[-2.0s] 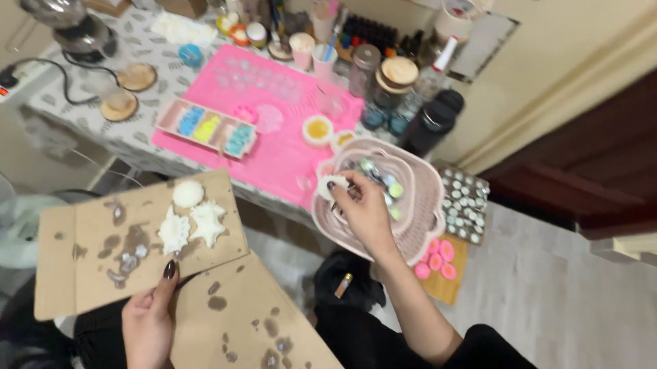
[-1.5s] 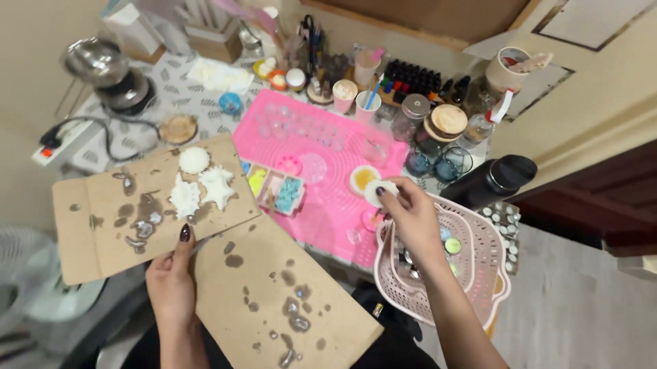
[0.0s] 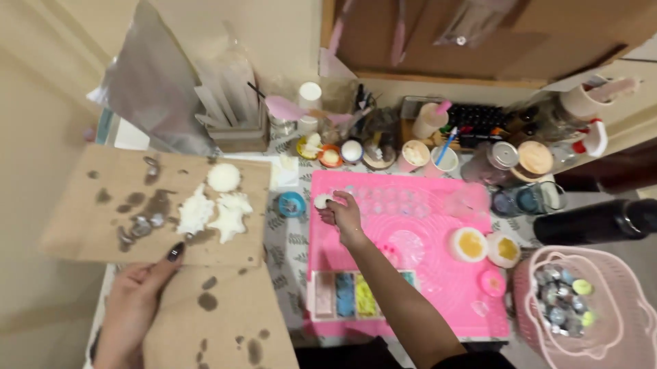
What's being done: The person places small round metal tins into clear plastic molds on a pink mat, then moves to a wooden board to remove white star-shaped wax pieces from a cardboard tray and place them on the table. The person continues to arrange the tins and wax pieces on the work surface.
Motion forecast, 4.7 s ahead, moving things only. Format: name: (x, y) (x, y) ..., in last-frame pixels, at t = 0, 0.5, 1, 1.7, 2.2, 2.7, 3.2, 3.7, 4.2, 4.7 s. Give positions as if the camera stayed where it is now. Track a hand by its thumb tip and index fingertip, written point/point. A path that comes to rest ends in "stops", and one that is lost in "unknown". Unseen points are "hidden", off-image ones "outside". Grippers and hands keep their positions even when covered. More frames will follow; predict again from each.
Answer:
stained cardboard sheet with silver drips: (159, 208) (161, 198) (123, 213) (133, 211) (192, 198) (201, 202) (196, 207) (167, 223) (156, 233) (150, 238)
stained cardboard sheet with dark spots: (218, 323) (204, 295) (195, 299) (205, 298) (239, 287) (249, 289) (248, 294) (230, 297) (222, 305) (218, 307)
white scalloped wax shell: (322, 202) (297, 186) hidden hidden hidden hidden hidden hidden hidden hidden
round white wax shell: (224, 177) (221, 173) (181, 174) (193, 173) (234, 160) (241, 169) (242, 154) (282, 158) (267, 160) (277, 168)
white wax starfish: (229, 222) (226, 219) (192, 223) (205, 220) (256, 217) (261, 221) (257, 223) (233, 233) (227, 242) (222, 244)
small spiky white wax shell: (234, 203) (231, 201) (196, 202) (210, 200) (257, 199) (257, 203) (257, 207) (235, 213) (228, 223) (225, 225)
white wax conch shell: (195, 212) (194, 206) (154, 215) (169, 212) (226, 205) (233, 210) (227, 213) (200, 225) (192, 236) (189, 237)
left hand: (174, 257)/(186, 267) (169, 249)/(177, 261) (139, 261)/(145, 262) (152, 257)/(163, 253) (207, 244)/(217, 247) (217, 248)/(226, 256) (212, 250)/(223, 253) (188, 264)/(198, 260) (179, 275)/(186, 268) (176, 276)/(182, 269)
right hand: (330, 204)/(332, 195) (307, 181)/(311, 178) (300, 184)/(300, 180) (299, 177)/(301, 175) (247, 169)/(243, 146) (241, 182)/(246, 156) (239, 171)/(242, 140) (277, 167)/(284, 147) (265, 164)/(276, 154) (276, 169)/(279, 169)

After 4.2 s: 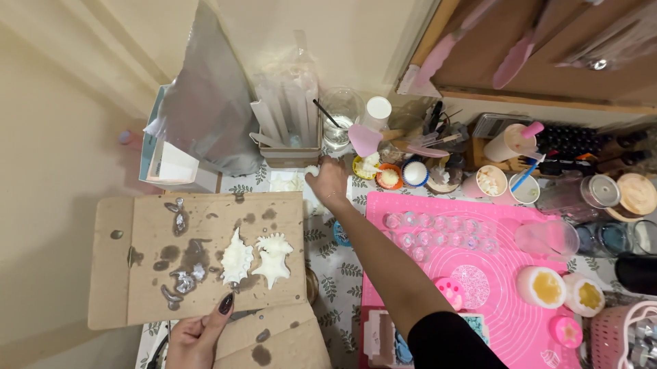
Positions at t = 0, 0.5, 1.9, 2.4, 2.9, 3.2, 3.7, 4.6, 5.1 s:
stained cardboard sheet with silver drips: (200, 256) (194, 263) (218, 249) (224, 246) (204, 254) (217, 251) (236, 241) (201, 259) (192, 263)
stained cardboard sheet with dark spots: (269, 340) (265, 342) (284, 339) (285, 344) (278, 340) (287, 342) (301, 347) (280, 338) (275, 344)
round white wax shell: (312, 171) (321, 179) (334, 181) stops
white wax starfish: (272, 268) (268, 269) (285, 258) (290, 269) (368, 198) (361, 192) hidden hidden hidden
small spiky white wax shell: (273, 246) (270, 248) (288, 240) (298, 235) (279, 239) (291, 238) (305, 241) (335, 200) (307, 208)
white wax conch shell: (236, 259) (233, 261) (252, 250) (261, 248) (240, 254) (252, 252) (274, 246) (237, 255) (229, 258)
left hand: (224, 306)/(230, 294) (222, 307)/(227, 295) (239, 298)/(251, 297) (249, 296)/(261, 300) (232, 305)/(239, 299) (240, 301)/(247, 289) (259, 294)/(271, 299) (233, 303)/(236, 292) (225, 308)/(228, 294)
right hand: (309, 175)/(320, 165) (320, 181)/(323, 180) (293, 272)/(301, 235) (296, 284)/(309, 267) (365, 195)/(365, 196) (357, 191)/(359, 192) (309, 250)/(305, 209) (326, 213)/(334, 194) (301, 210)/(305, 200)

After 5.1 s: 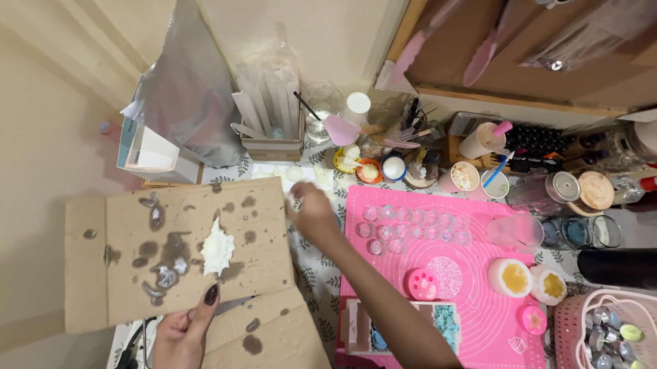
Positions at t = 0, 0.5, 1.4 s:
stained cardboard sheet with silver drips: (180, 253) (220, 236) (131, 270)
stained cardboard sheet with dark spots: (262, 333) (282, 339) (236, 343)
white wax conch shell: (217, 249) (250, 249) (269, 215)
left hand: (212, 298)/(215, 285) (242, 290)/(253, 298) (174, 318)/(178, 313)
right hand: (290, 202)/(294, 193) (265, 247)/(241, 234) (267, 218)/(278, 215)

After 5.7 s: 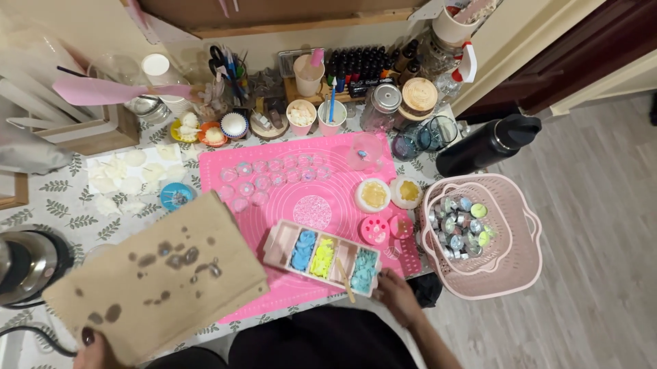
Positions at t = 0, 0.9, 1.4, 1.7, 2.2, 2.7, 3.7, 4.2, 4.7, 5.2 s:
stained cardboard sheet with silver drips: hidden hidden hidden hidden (253, 310) (256, 311) (239, 305) stops
stained cardboard sheet with dark spots: hidden (236, 284) (245, 281) (241, 276) (237, 241) (237, 232) (217, 231) (225, 236) stops
pink divided tray of colored wax chips: (323, 257) (329, 241) stops
small clear tealight cup: (239, 204) (239, 204) (239, 204) (239, 204) hidden hidden hidden (216, 210) (176, 214) (182, 213)
small clear tealight cup: (260, 198) (260, 198) (260, 198) (260, 198) hidden hidden hidden (224, 208) (190, 213) (190, 213)
right hand: (379, 278)/(374, 274) (358, 303)/(354, 298) (289, 303)/(282, 299) (296, 308)/(292, 311) (307, 322)/(304, 322) (306, 329)/(303, 331) (224, 213)/(227, 196) (225, 219)/(221, 213) (212, 199)/(210, 193) (230, 213)/(219, 200)

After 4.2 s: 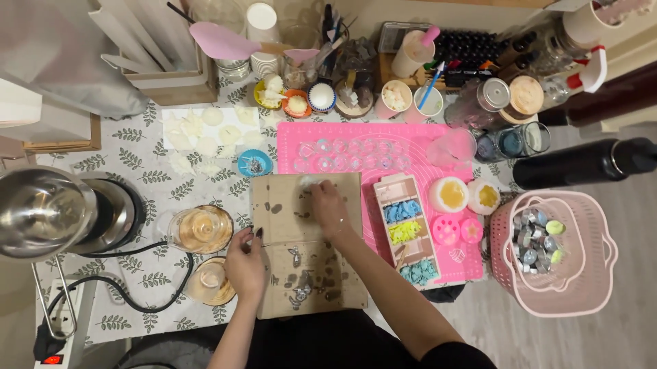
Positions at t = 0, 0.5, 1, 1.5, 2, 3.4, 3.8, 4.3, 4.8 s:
small clear tealight cup: (307, 184) (275, 184) (279, 184) stops
small clear tealight cup: (320, 186) (298, 188) (298, 188) (298, 188) (298, 188) (307, 184) stops
small clear tealight cup: hidden hidden (313, 174) (314, 186) (320, 187) stops
small clear tealight cup: (323, 147) (323, 147) (323, 147) (323, 147) (323, 147) (323, 147) (323, 147) (328, 149) (335, 205)
left hand: (256, 239)/(248, 230) (263, 229)/(247, 220) (291, 206)/(271, 190) (292, 204)/(263, 178) (305, 212)/(277, 203) (304, 200)/(299, 172) (303, 201)/(297, 174) (317, 202)/(310, 166) (320, 159)/(314, 134)
right hand: (316, 195)/(312, 189) (312, 174)/(310, 167) (323, 190)/(315, 175) (333, 204)/(323, 182) (348, 177)/(347, 167) (347, 193)/(348, 171) (337, 198)/(338, 171) (334, 159)/(333, 134) (334, 213)/(343, 195)

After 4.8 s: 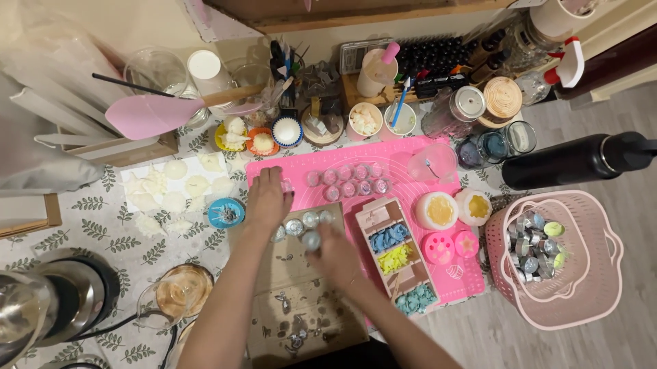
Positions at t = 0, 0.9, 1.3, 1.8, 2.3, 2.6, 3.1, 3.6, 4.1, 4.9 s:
small clear tealight cup: (311, 240) (282, 246) stops
small clear tealight cup: (283, 187) (260, 215) (256, 253) hidden hidden hidden (262, 256) stops
small clear tealight cup: (313, 178) (314, 175) (304, 235) (299, 240) stops
small clear tealight cup: hidden hidden (329, 192) (329, 192) (335, 192) (324, 235) (317, 242) (319, 244) (277, 270) hidden
small clear tealight cup: hidden hidden (345, 188) (345, 188) (340, 206) (337, 216) (332, 234) (332, 233) (322, 234) (313, 237)
left hand: (289, 194)/(280, 169) (272, 222)/(252, 194) (264, 269)/(237, 243) (283, 261)/(269, 212) (297, 265)/(271, 222) (293, 267)/(258, 223) (290, 273)/(269, 256) (319, 259)/(312, 233) (287, 280)/(268, 266) (304, 277)/(285, 262)
right hand: (310, 250)/(318, 229) (321, 186)/(317, 167) (306, 247)/(311, 223) (319, 229)/(325, 216) (342, 191)/(350, 191) (335, 231)/(340, 234) (333, 233)/(338, 228) (345, 233)/(346, 224) (324, 246)/(330, 228) (322, 253)/(323, 241)

